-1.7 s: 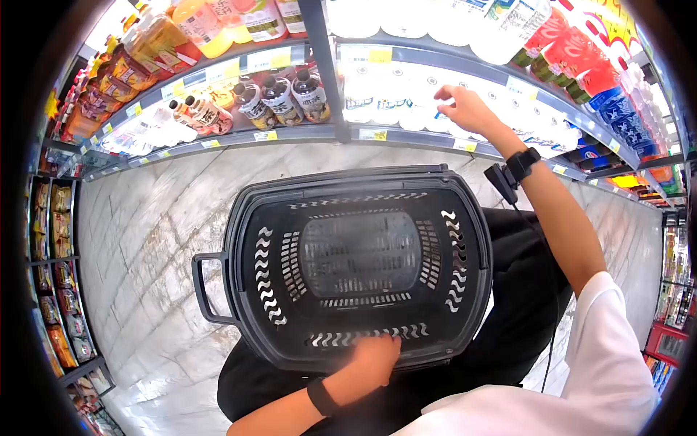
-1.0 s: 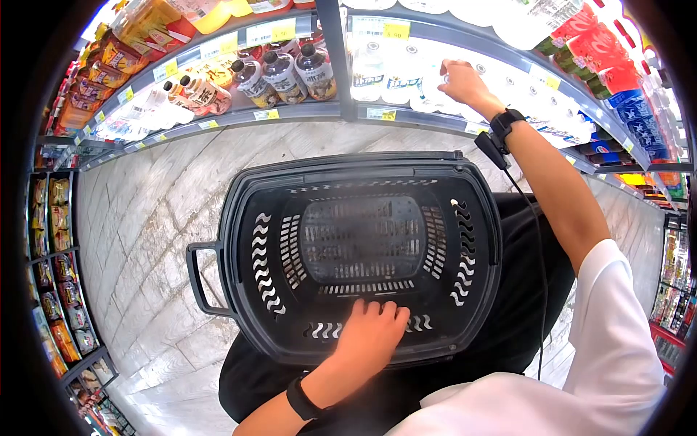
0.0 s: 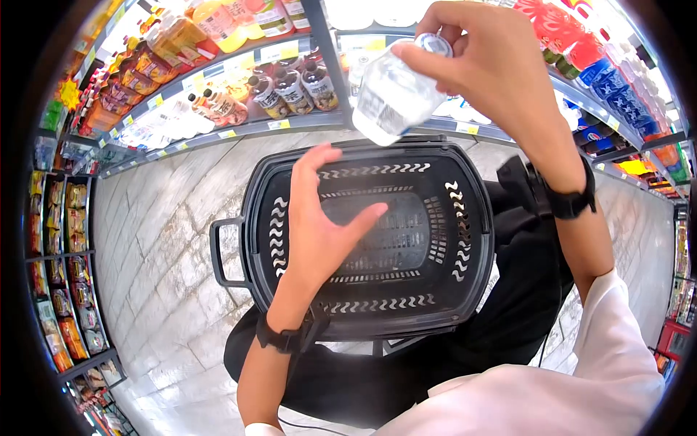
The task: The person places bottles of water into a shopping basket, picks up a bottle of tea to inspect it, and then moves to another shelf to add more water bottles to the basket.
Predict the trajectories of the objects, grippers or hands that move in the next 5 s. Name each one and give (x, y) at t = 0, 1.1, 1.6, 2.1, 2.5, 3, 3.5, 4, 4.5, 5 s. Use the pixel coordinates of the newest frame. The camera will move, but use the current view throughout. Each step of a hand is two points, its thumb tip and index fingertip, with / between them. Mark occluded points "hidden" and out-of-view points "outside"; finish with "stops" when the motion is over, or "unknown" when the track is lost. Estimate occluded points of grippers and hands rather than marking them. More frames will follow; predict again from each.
clear water bottle with blue-green label: (399, 92) (330, 238) (319, 239) (311, 241) stops
clear water bottle with blue-green label: hidden hidden hidden hidden (384, 87) (392, 95) (405, 95) (360, 242) (346, 236) (344, 242)
left hand: (375, 203)/(339, 154) (262, 221)/(246, 197) (257, 228)/(237, 210) (260, 225)/(236, 207) (261, 225)/(237, 211) (256, 229)/(235, 210) (258, 221)/(237, 204) (255, 225)/(240, 207) (257, 226)/(244, 205) (263, 227)/(247, 202)
right hand: (413, 57)/(436, 39) (328, 238)/(333, 224) (313, 234)/(325, 232) (319, 155)/(338, 161) (389, 81)/(390, 53) (399, 94)/(403, 81) (435, 68)/(427, 30) (357, 230)/(350, 217) (337, 210)/(339, 198) (327, 256)/(333, 253)

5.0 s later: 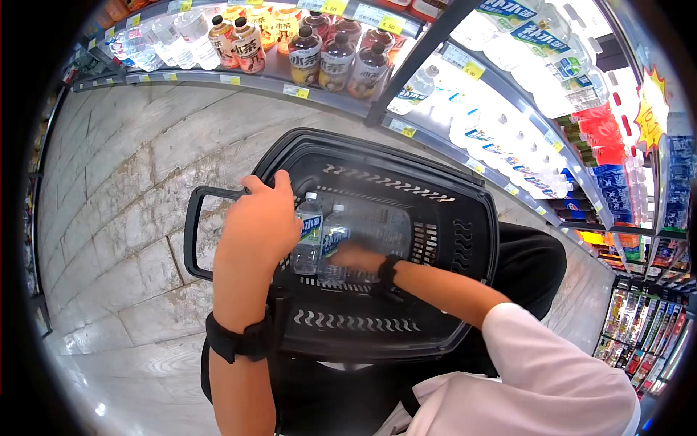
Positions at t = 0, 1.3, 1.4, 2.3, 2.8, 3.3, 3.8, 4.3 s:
clear water bottle with blue-green label: (414, 90) (411, 97) (414, 98) (488, 223) (374, 252) (363, 250) stops
left hand: (292, 221)/(274, 181) (298, 206)/(275, 175) (296, 205)/(271, 173) (291, 208)/(270, 189) (292, 211)/(273, 184) (300, 212)/(273, 178) (291, 208)/(269, 179) (292, 209)/(270, 180)
right hand: (324, 259)/(326, 256) (420, 89)/(427, 77) (424, 94)/(431, 82) (572, 206)/(570, 184) (383, 226)/(386, 218) (363, 240)/(363, 219) (500, 146)/(505, 152) (488, 130)/(494, 117)

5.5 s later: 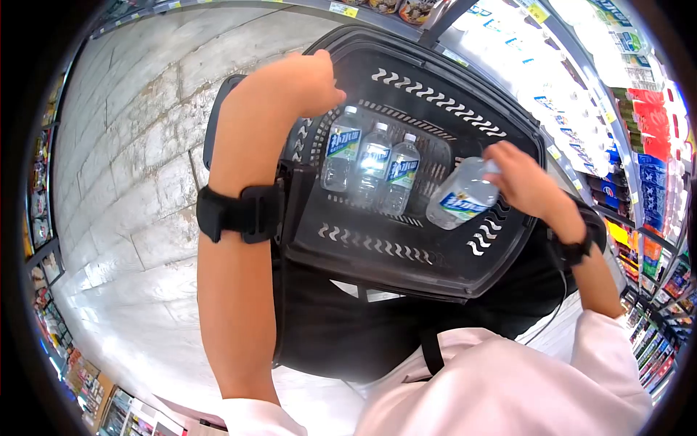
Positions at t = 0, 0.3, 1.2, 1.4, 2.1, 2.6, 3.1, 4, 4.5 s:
clear water bottle with blue-green label: (463, 194) (431, 176) stops
clear water bottle with blue-green label: hidden hidden hidden hidden hidden hidden hidden (513, 51) (478, 40)
left hand: (338, 92)/(318, 66) (337, 93)/(315, 66) (341, 93)/(325, 63) (336, 95)/(322, 63) (331, 107)/(334, 57) (330, 103)/(334, 54) (333, 99)/(334, 54) (327, 93)/(333, 55) (326, 90)/(332, 54)
right hand: (490, 174)/(490, 157) (443, 153)/(444, 140) (499, 143)/(491, 133) (564, 92)/(558, 81) (543, 48)/(550, 46) (535, 33)/(543, 38) (531, 39)/(545, 45) (528, 44)/(539, 44) (503, 41)/(512, 30)

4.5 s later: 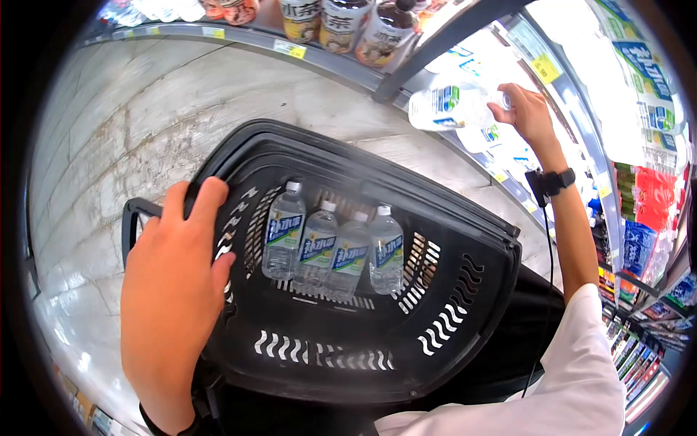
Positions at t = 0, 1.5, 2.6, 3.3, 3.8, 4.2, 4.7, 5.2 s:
clear water bottle with blue-green label: (452, 108) (310, 351) (275, 254) stops
clear water bottle with blue-green label: (482, 131) (332, 320) (315, 261) (316, 262) (317, 262) (314, 274) (315, 266) (315, 266)
left hand: (214, 254)/(211, 198) (160, 335)/(136, 299) (167, 314)/(144, 273) (190, 310)/(165, 254) (202, 313)/(175, 250) (209, 315)/(184, 243) (213, 299)/(192, 240) (201, 285)/(185, 228)
right hand: (486, 103)/(501, 87) (313, 399)/(316, 396) (294, 207)/(292, 197) (311, 237)/(316, 211) (309, 252)/(316, 207) (273, 233)/(283, 191) (451, 343)/(446, 307) (490, 70)/(526, 57)

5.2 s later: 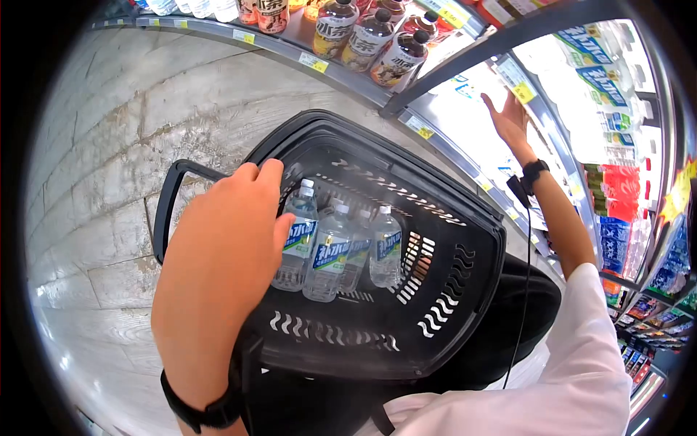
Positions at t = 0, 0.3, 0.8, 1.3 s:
clear water bottle with blue-green label: (466, 87) (466, 87) (463, 94) (448, 102)
left hand: (282, 218)/(271, 173) (283, 214)/(283, 169) (292, 206)/(287, 168) (287, 203)/(288, 163)
right hand: (481, 93)/(510, 83) (471, 68)/(490, 51) (465, 70)/(478, 60) (460, 106)/(474, 98)

